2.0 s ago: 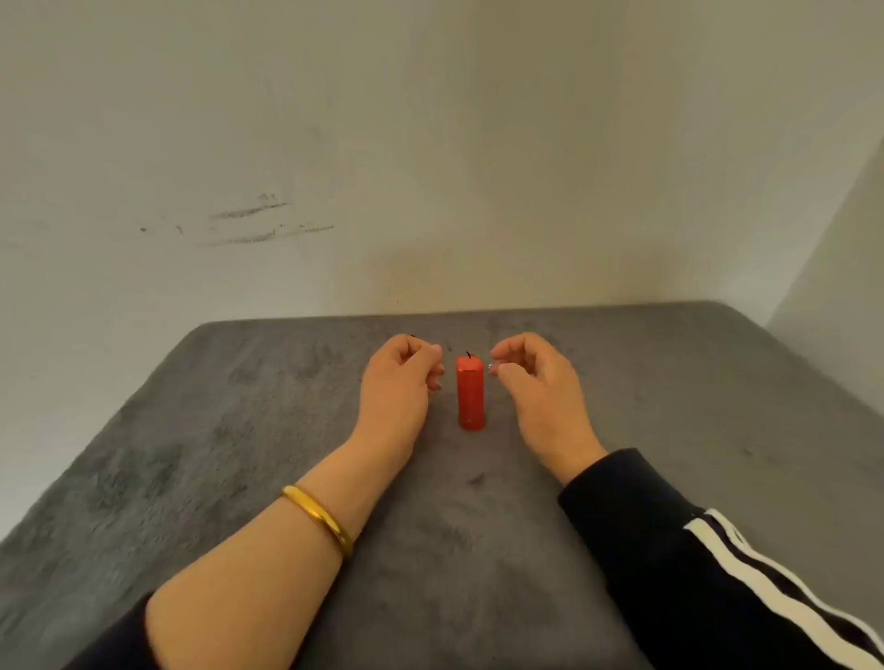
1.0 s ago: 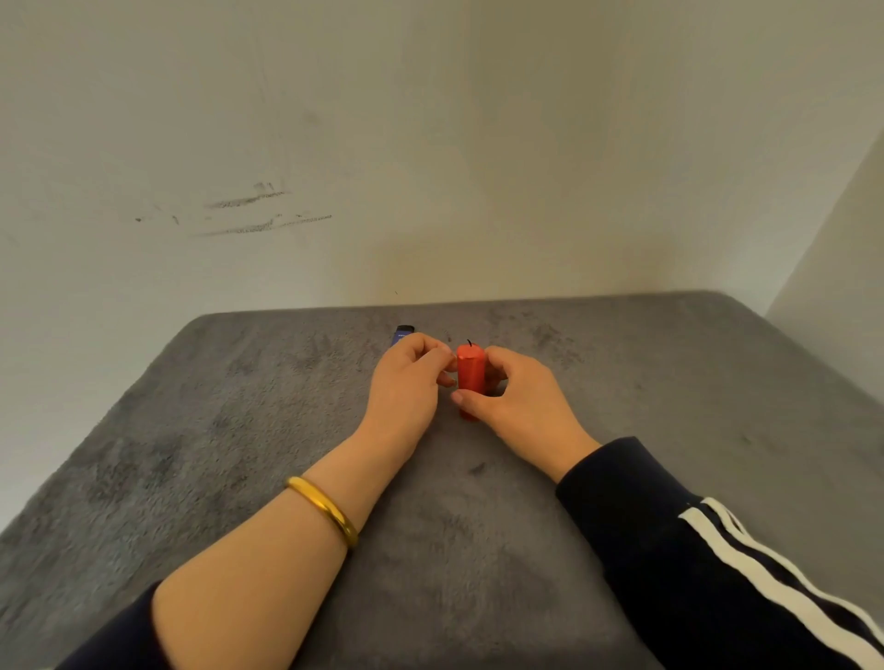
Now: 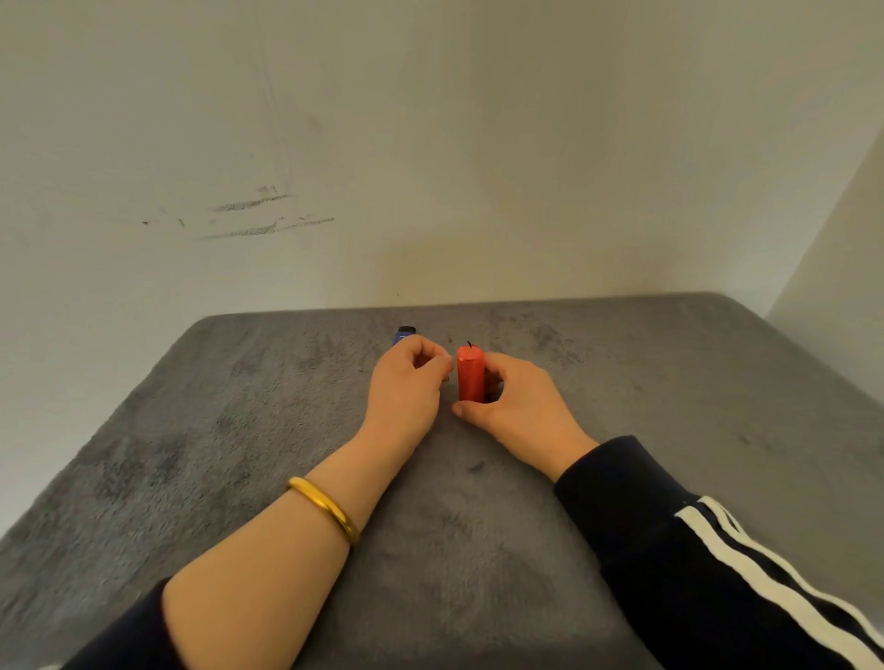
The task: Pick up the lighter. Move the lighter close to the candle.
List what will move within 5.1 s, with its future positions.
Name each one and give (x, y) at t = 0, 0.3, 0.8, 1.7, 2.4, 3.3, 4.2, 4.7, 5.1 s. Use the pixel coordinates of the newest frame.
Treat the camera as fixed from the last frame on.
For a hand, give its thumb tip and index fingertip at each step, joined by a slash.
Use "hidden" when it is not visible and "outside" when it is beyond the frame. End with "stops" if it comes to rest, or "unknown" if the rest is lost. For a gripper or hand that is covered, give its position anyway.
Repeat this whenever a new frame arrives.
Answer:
blue lighter with black top: (405, 334) (405, 334) (405, 334) (411, 336) (404, 307) (446, 333) (443, 347) (453, 341) (453, 350)
left hand: (444, 360)/(450, 365) (420, 354)/(424, 352) (422, 335)/(391, 331) (412, 339)/(396, 345) (399, 313)/(403, 322) (483, 324)/(421, 356) (493, 327)/(463, 367) (467, 304)/(413, 361) (467, 319)/(409, 363)
right hand: (448, 407)/(458, 374) (448, 406)/(462, 379) (447, 402)/(461, 379) (445, 397)/(462, 381) (448, 387)/(462, 377) (478, 370)/(477, 290) (475, 347)/(475, 333) (490, 338)/(489, 311) (514, 333)/(494, 316)

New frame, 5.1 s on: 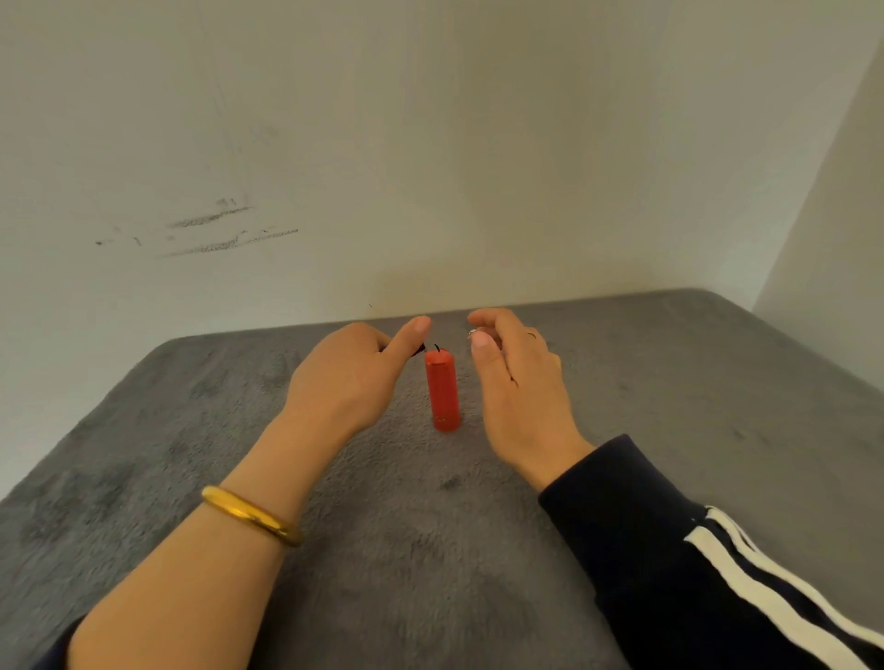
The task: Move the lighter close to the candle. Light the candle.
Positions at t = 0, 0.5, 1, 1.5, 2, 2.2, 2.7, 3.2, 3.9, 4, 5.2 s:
left hand: (430, 320)/(373, 372) (417, 312)/(379, 369) (421, 317)/(378, 370) (412, 316)/(377, 369) (413, 317)/(377, 368) (412, 315)/(376, 368) (420, 319)/(378, 371) (414, 317)/(379, 367) (415, 323)/(370, 369) stops
right hand: (480, 332)/(462, 317) (496, 327)/(470, 297) (488, 323)/(461, 298) (500, 323)/(467, 289) (506, 313)/(455, 292) (507, 312)/(455, 291) (509, 310)/(462, 287) (516, 304)/(473, 280) (541, 283)/(506, 267) (538, 296)/(507, 274) (548, 298)/(495, 270)

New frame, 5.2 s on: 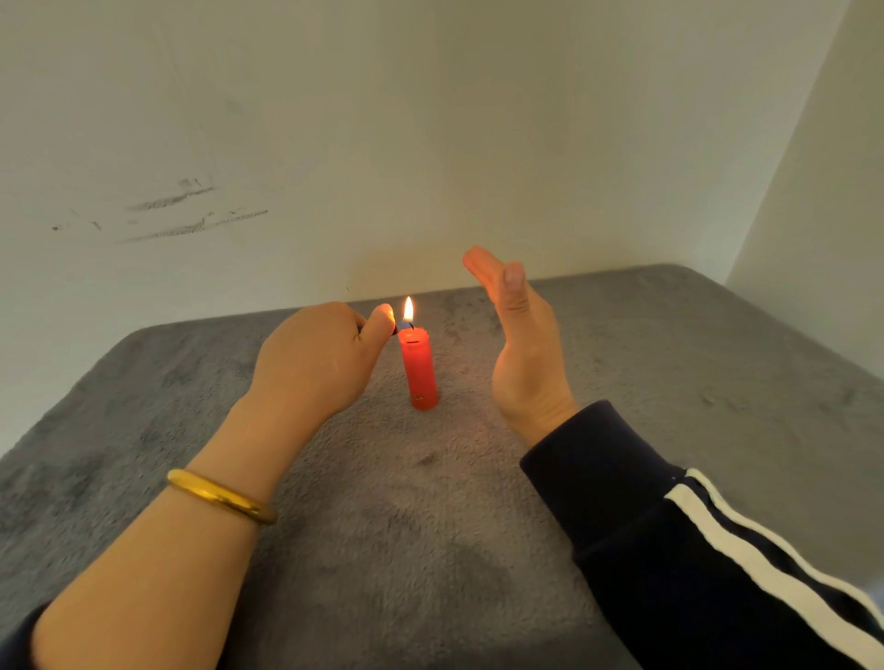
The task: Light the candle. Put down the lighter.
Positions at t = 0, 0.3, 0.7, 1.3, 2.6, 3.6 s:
blue lighter with black top: (389, 330) (389, 332) (386, 332) (374, 326) (370, 359) (362, 325)
left hand: (386, 303)/(344, 354) (384, 304)/(344, 357) (380, 301)/(343, 356) (378, 295)/(333, 353) (370, 367)/(376, 346) (370, 348)/(375, 317)
right hand: (515, 268)/(468, 246) (513, 271)/(464, 249) (511, 269)/(464, 250) (505, 276)/(460, 260) (482, 348)/(455, 338) (478, 346)/(456, 337)

